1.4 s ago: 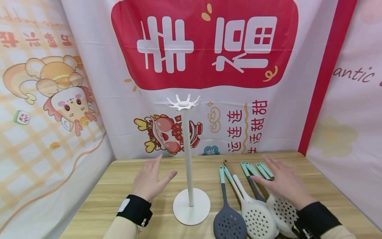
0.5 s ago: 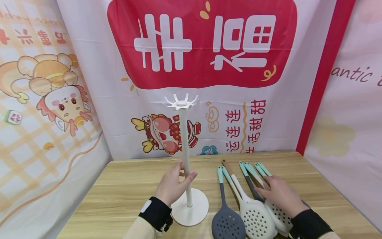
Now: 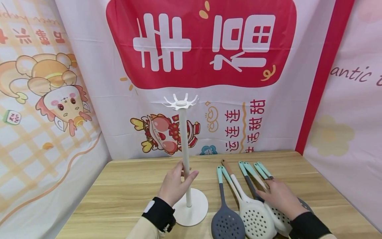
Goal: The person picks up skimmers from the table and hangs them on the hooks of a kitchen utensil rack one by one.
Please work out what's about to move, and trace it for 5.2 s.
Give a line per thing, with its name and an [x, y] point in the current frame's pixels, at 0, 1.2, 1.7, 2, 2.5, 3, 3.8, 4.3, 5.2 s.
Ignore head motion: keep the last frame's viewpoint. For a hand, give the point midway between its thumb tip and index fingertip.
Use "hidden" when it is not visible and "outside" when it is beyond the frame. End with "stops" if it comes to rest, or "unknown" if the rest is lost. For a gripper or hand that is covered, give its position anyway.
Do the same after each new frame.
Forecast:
white skimmer with mint handle: [270, 191] [264, 173] [242, 154] [235, 154] [229, 157] [228, 154] [229, 157] [229, 156] [228, 159]
right hand: [258, 186] [261, 169] [241, 157] [234, 159] [228, 161] [228, 160] [229, 162] [230, 163] [230, 167]

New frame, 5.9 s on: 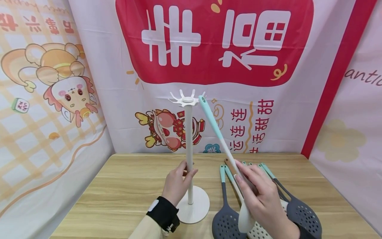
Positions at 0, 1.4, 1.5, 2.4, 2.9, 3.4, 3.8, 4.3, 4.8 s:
white skimmer with mint handle: [235, 165] [219, 162] [218, 161] [213, 155] [208, 153] [208, 156] [210, 156] [208, 150] [208, 150]
right hand: [233, 170] [218, 177] [218, 177] [211, 170] [203, 170] [202, 173] [206, 173] [225, 164] [240, 178]

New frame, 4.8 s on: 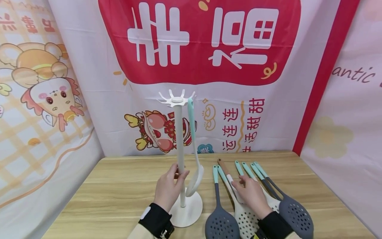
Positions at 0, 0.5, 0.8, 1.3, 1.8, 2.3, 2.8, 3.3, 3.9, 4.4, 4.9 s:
white skimmer with wooden handle: [237, 192] [238, 192] [241, 189] [249, 177] [255, 161] [244, 151] [233, 162] [235, 166] [233, 170] [231, 172] [219, 170]
right hand: [233, 179] [233, 188] [235, 186] [246, 173] [251, 157] [245, 153] [237, 168] [238, 171] [234, 173] [231, 176] [218, 177]

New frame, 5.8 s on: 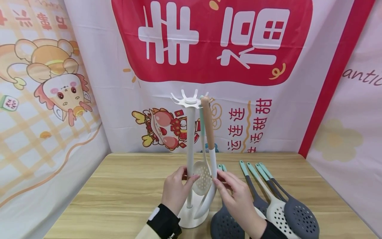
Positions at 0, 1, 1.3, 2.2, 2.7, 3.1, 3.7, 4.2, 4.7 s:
white skimmer with wooden handle: [214, 163] [212, 154] stops
white skimmer with mint handle: [236, 198] [236, 198] [236, 198] [236, 198] [242, 199] [242, 199] [244, 198] [245, 183] [243, 168]
right hand: [211, 174] [226, 168] [230, 179] [237, 203] [239, 203] [238, 202] [239, 201] [240, 180] [239, 170]

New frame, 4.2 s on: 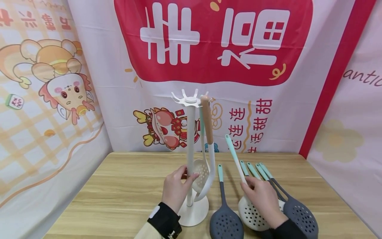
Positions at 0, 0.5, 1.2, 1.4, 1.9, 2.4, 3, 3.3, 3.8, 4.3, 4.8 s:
white skimmer with mint handle: [244, 182] [242, 166] [232, 164] [229, 165] [223, 171] [222, 174] [221, 174] [221, 174] [219, 174] [212, 168] [207, 161]
right hand: [240, 180] [238, 170] [229, 180] [227, 182] [221, 187] [219, 189] [218, 189] [218, 189] [215, 189] [209, 186] [204, 183]

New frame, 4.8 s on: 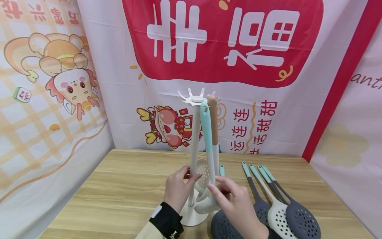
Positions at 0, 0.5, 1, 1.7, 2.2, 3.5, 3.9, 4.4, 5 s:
dark gray skimmer with mint handle: [224, 219] [224, 219] [224, 219] [224, 219] [224, 219] [226, 201] [227, 201] [229, 196] [235, 182]
right hand: [207, 183] [208, 180] [223, 173] [224, 186] [220, 202] [221, 203] [221, 203] [224, 196] [231, 182]

